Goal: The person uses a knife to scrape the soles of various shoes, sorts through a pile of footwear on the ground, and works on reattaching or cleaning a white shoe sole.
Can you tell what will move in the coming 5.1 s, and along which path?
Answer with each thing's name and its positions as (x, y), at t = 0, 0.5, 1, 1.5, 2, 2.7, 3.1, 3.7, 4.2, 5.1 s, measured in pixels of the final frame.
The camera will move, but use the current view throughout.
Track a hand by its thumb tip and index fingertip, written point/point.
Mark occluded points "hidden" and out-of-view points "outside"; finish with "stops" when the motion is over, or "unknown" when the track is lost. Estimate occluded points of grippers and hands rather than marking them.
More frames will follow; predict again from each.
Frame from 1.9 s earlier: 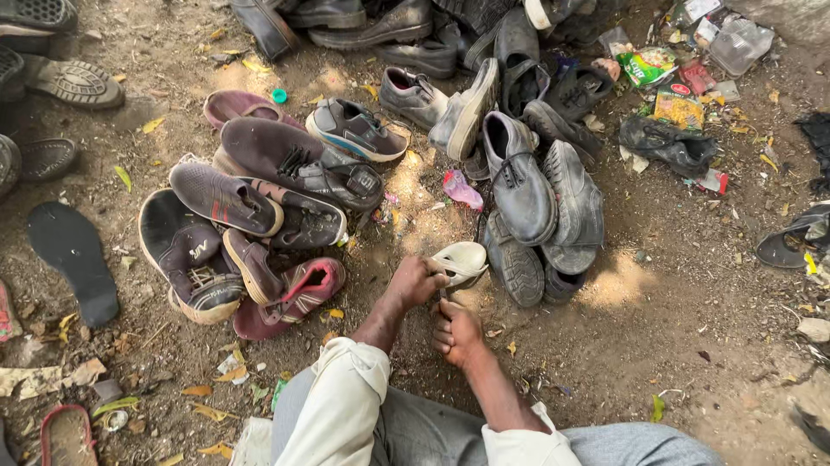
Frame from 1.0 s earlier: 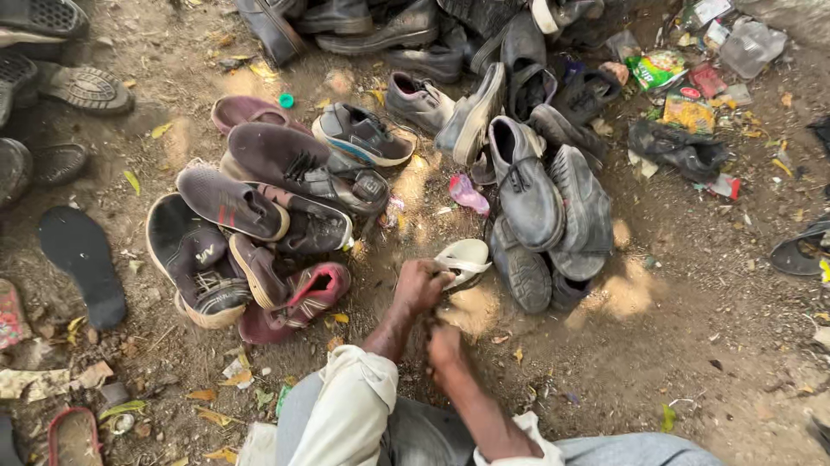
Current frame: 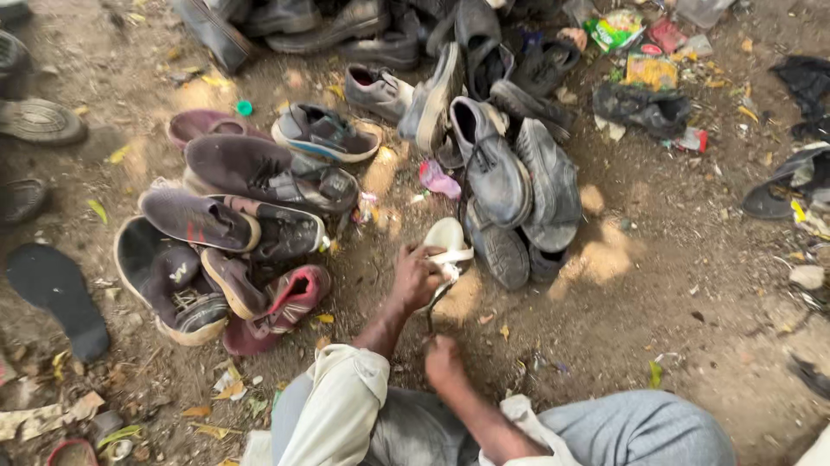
knife: (431, 324) (423, 337) (428, 332) (454, 319) (453, 305) (445, 299) (446, 303) (457, 291) (449, 298) (440, 325)
white sandal sole: (442, 255) (439, 259) (441, 258) (412, 263) (407, 263) (402, 258) (404, 262) (425, 296) (430, 290) (433, 277)
white sandal strap: (450, 261) (449, 265) (453, 263) (479, 291) (472, 268) (465, 251) (460, 255) (439, 257) (439, 246) (437, 237)
left hand: (450, 282)/(447, 277) (447, 275)/(447, 270) (453, 281)/(452, 275) (450, 311)/(449, 309) (457, 287)/(455, 281) (456, 267)/(455, 267) (455, 271)/(449, 270) (450, 281)/(438, 280) (448, 262)/(445, 260) (445, 257)/(441, 258)
right hand: (430, 338)/(424, 351) (419, 351)/(412, 362) (425, 348)/(415, 357) (452, 323)/(446, 339) (452, 314)/(448, 336) (439, 307)/(431, 322) (441, 308)/(431, 318) (458, 298)/(453, 313) (448, 307)/(447, 328) (437, 332)/(441, 345)

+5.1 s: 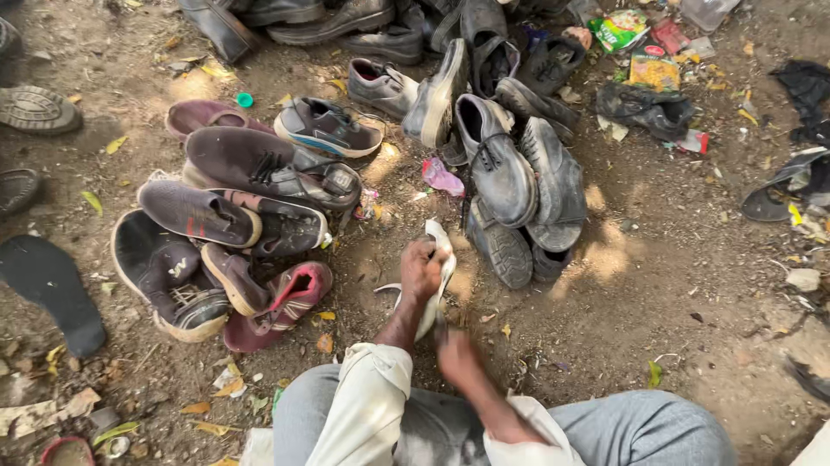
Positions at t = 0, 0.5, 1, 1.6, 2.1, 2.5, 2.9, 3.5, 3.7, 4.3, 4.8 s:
knife: (441, 326) (445, 326) (435, 340) (445, 350) (448, 332) (451, 317) (451, 322) (448, 312) (449, 304) (420, 341) (460, 299)
white sandal sole: (434, 278) (435, 294) (436, 293) (438, 292) (433, 289) (410, 284) (412, 281) (407, 283) (407, 290) (406, 286) (426, 290)
white sandal strap: (438, 238) (454, 253) (452, 247) (425, 238) (401, 241) (391, 237) (390, 236) (378, 241) (377, 248) (373, 246) (368, 261)
left hand: (446, 258)/(442, 259) (449, 303)/(440, 274) (447, 291)/(441, 268) (440, 265)/(423, 257) (426, 253)/(392, 251) (451, 303)/(451, 290) (452, 282)/(444, 278) (436, 269)/(438, 270) (437, 263)/(428, 264) (430, 248)/(422, 247) (423, 254)/(400, 255)
right hand: (438, 333)/(441, 346) (445, 329)/(444, 333) (437, 344)/(439, 361) (444, 355)/(441, 372) (444, 331)/(445, 336) (450, 321)/(451, 325) (450, 328)/(453, 342) (442, 320)/(443, 327) (447, 305)/(448, 313) (420, 337)/(420, 346) (456, 313)/(457, 321)

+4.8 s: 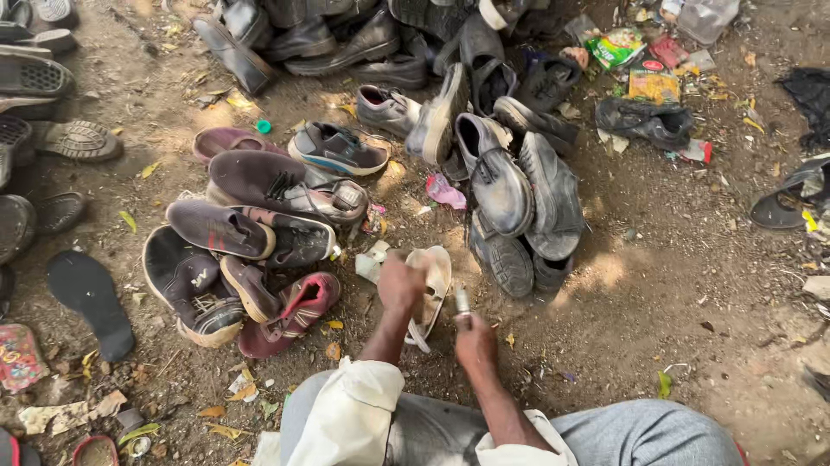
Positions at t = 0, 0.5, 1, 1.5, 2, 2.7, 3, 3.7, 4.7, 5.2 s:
knife: (462, 302) (451, 301) (454, 310) (460, 310) (452, 310) (455, 304) (452, 308) (439, 295) (433, 295) (451, 297)
white sandal strap: (372, 264) (377, 259) (383, 256) (373, 261) (408, 274) (408, 269) (407, 269) (406, 267) hidden hidden
left hand: (424, 258)/(403, 259) (439, 257)/(435, 258) (444, 252)/(438, 265) (433, 260)/(425, 258) (441, 285)/(429, 282) (435, 301)/(425, 265) (434, 297)/(424, 266) (431, 291)/(422, 270) (158, 382)/(153, 355) (393, 310)/(387, 299)
right hand: (458, 315)/(459, 324) (448, 300)/(449, 306) (453, 316)/(455, 314) (465, 326)/(468, 334) (460, 318)/(456, 324) (463, 319)/(462, 331) (460, 319)/(459, 330) (448, 310)/(440, 315) (439, 305)/(440, 310) (458, 310)/(455, 315)

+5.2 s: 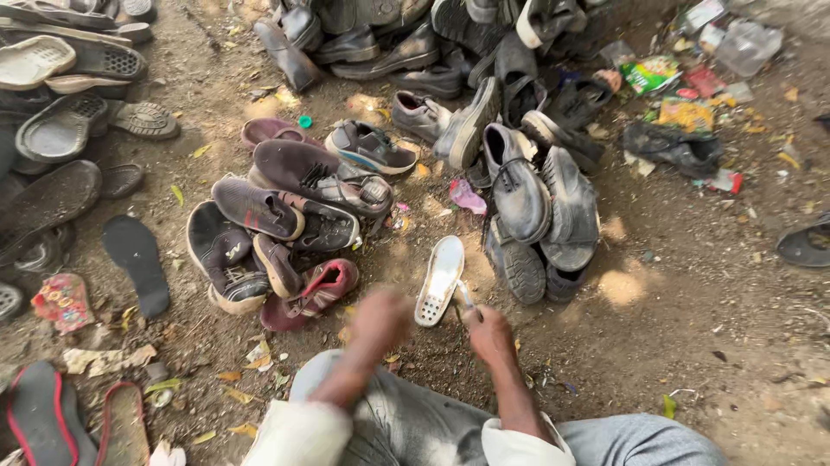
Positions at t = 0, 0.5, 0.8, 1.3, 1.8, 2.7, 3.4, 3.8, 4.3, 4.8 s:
knife: (466, 298) (502, 329) (467, 310) (454, 312) hidden hidden (450, 282) (447, 272) (447, 298) (447, 276)
white sandal sole: (440, 280) (448, 276) (405, 254) hidden hidden hidden hidden hidden hidden hidden
black lace-up shoe: (517, 184) (517, 184) (517, 184) (517, 184) (507, 180) (438, 261) (448, 262) (446, 263) stops
dusty grey shoe: (569, 199) (569, 199) (569, 199) (569, 199) (569, 199) (569, 199) (539, 204) (482, 207) stops
left hand: (409, 303)/(404, 293) (445, 299)/(428, 287) (390, 287)/(375, 269) (399, 182)/(369, 156) (525, 202)/(485, 204) (402, 265)/(401, 257) (429, 286)/(428, 280) (432, 286)/(430, 285) (429, 288)/(427, 288) (434, 291)/(432, 292)
right hand: (470, 310)/(467, 315) (510, 333)/(514, 347) (483, 324)/(483, 327) (472, 327)/(476, 335) (461, 333)/(463, 335) (494, 336)/(487, 337) (460, 304)/(465, 313) (450, 290)/(453, 298) (453, 310)/(454, 314) (450, 292)/(453, 299)

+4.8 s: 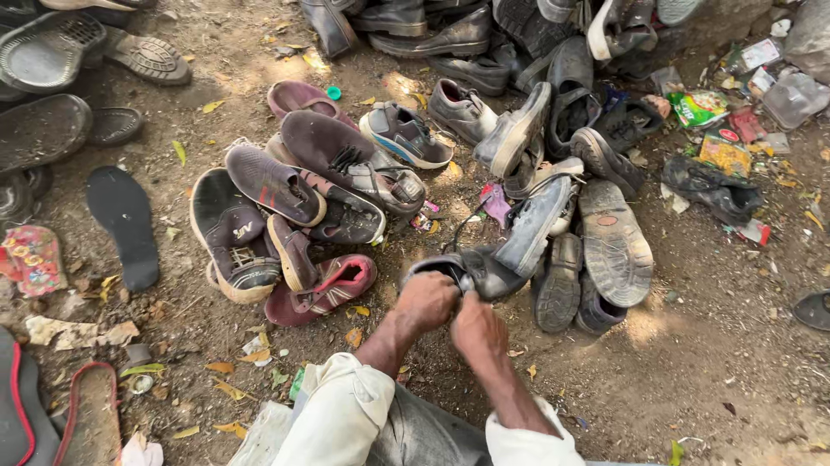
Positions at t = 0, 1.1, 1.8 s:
knife: (466, 283) (465, 311) (461, 309)
right hand: (467, 302)/(467, 308) (470, 335)/(473, 330) (468, 331)/(474, 314)

